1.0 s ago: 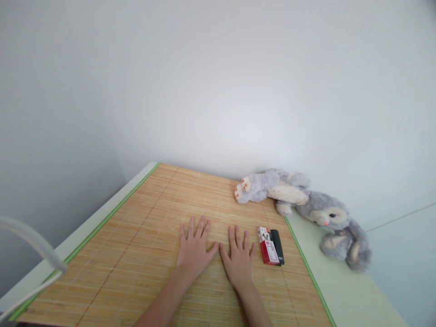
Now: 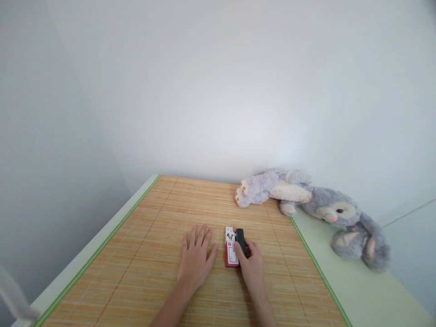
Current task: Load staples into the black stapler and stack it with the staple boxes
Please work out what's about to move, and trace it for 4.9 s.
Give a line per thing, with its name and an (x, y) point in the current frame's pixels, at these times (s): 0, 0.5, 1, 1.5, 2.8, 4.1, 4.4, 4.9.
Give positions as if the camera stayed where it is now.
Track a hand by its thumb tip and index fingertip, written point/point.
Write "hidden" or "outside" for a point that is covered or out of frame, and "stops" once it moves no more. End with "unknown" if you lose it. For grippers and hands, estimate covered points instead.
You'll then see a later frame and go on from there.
black stapler: (241, 243) (242, 246) (242, 247) (245, 247) (224, 249) (238, 250) stops
red and grey staple box: hidden hidden (230, 257) (230, 257) (220, 277) (227, 275) (219, 275) (216, 273)
red box with a white label: (232, 254) (231, 255) (215, 261) (193, 249) (185, 249) stops
small red box with a white label: hidden hidden (224, 256) (202, 223) stops
left hand: (214, 247)/(214, 230) (232, 272)/(235, 244) (222, 268)/(220, 247) (197, 256)/(202, 237) (220, 282)/(221, 256) (212, 288)/(215, 264) (217, 283)/(213, 253) (215, 283)/(215, 257)
right hand: (240, 244)/(242, 239) (242, 247)/(243, 244) (242, 247)/(244, 244) (245, 247)/(246, 245) (219, 245)/(225, 243) (239, 268)/(241, 276) (223, 255)/(222, 251) (215, 248)/(213, 249)

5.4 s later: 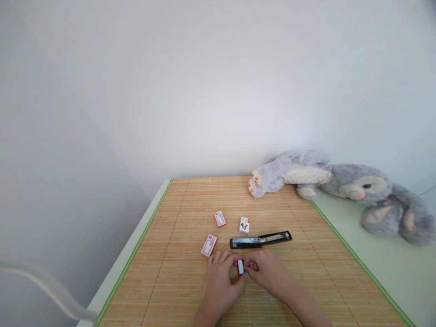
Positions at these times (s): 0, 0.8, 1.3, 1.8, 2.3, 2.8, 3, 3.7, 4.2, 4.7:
black stapler: (260, 241) (260, 241) (259, 240) (246, 238) (249, 239) (271, 238) (271, 238) (252, 229) (246, 219) (246, 233)
red and grey staple box: (243, 266) (249, 267) (249, 266) (249, 266) (246, 272) (222, 245) (229, 237) (227, 240) (227, 244) (229, 246)
small white box with a black picture: (245, 225) (245, 225) (245, 225) (245, 225) (245, 225) (245, 225) (245, 225) (235, 222) (232, 222) (230, 225)
red box with a white label: (208, 245) (208, 245) (208, 245) (208, 245) (208, 245) (215, 241) (224, 236) hidden hidden hidden
left hand: (241, 277)/(245, 264) (245, 280)/(246, 261) (243, 260)/(242, 244) (247, 261)/(243, 246) (254, 283)/(247, 265) (223, 241)/(214, 226) (231, 235)/(222, 217) (230, 235)/(225, 223) (228, 234)/(225, 220) (226, 233)/(226, 222)
right hand: (250, 268)/(247, 272) (259, 276)/(253, 267) (284, 242)/(281, 227) (249, 238)/(247, 233) (250, 241)/(248, 234) (270, 239)/(271, 231) (270, 239)/(270, 231) (252, 231)/(251, 222) (245, 220)/(245, 214) (244, 238)/(244, 226)

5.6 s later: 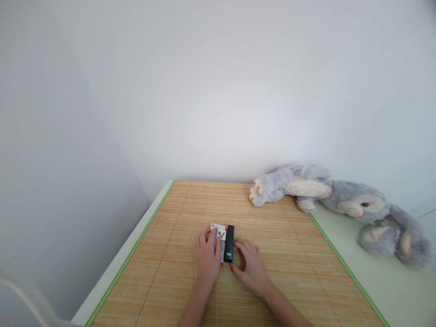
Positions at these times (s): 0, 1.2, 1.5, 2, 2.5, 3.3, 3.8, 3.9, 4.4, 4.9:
black stapler: (230, 243) (199, 232) stops
red and grey staple box: (221, 253) (192, 240) (191, 239) stops
small white box with a black picture: (222, 233) (193, 222) stops
small red box with a white label: (214, 229) (187, 220) (187, 219) (183, 221) stops
left hand: (218, 240)/(218, 229) (189, 228)/(190, 220) (188, 227)/(189, 220) (184, 233)/(185, 224) (233, 251)/(233, 233) (237, 253)/(231, 231) stops
right hand: (236, 265)/(233, 246) (202, 249)/(202, 232) (201, 250)/(201, 232) (217, 253)/(217, 234) (253, 255)/(257, 235) unknown

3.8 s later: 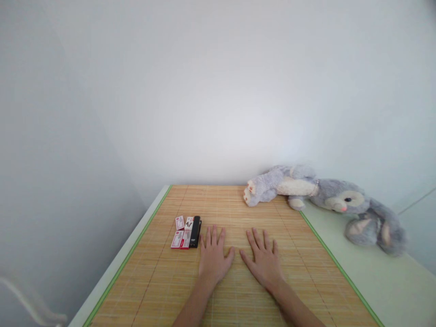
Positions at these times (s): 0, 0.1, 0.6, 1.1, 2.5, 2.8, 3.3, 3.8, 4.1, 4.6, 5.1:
black stapler: (196, 232) (196, 232) (196, 232) (196, 232) (196, 232) (196, 232) (196, 232) (196, 232) (196, 232) (196, 232) (219, 223)
left hand: (232, 249)/(225, 229) (233, 249)/(225, 229) (231, 249)/(226, 228) (233, 250)/(226, 229) (228, 252)/(224, 232) (226, 252)/(224, 232) (226, 251)/(224, 232) (228, 251)/(224, 232) (227, 251)/(224, 233) (227, 254)/(228, 235) (228, 260)/(233, 252)

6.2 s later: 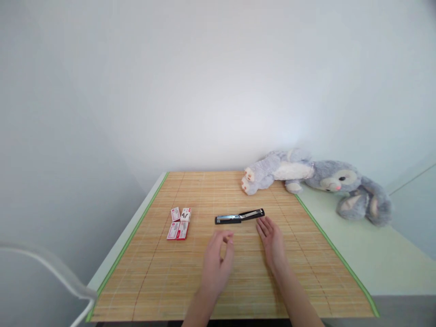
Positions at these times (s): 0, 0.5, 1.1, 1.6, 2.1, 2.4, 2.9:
red and grey staple box: (183, 230) (183, 230) (183, 228) (199, 237) (235, 241) (237, 238) (228, 238)
right hand: (271, 222)/(266, 217) (266, 233)/(264, 225) (264, 234)/(262, 226) (257, 235)/(256, 227) (243, 239)/(244, 229) (246, 235)/(246, 227) (232, 239)/(232, 240)

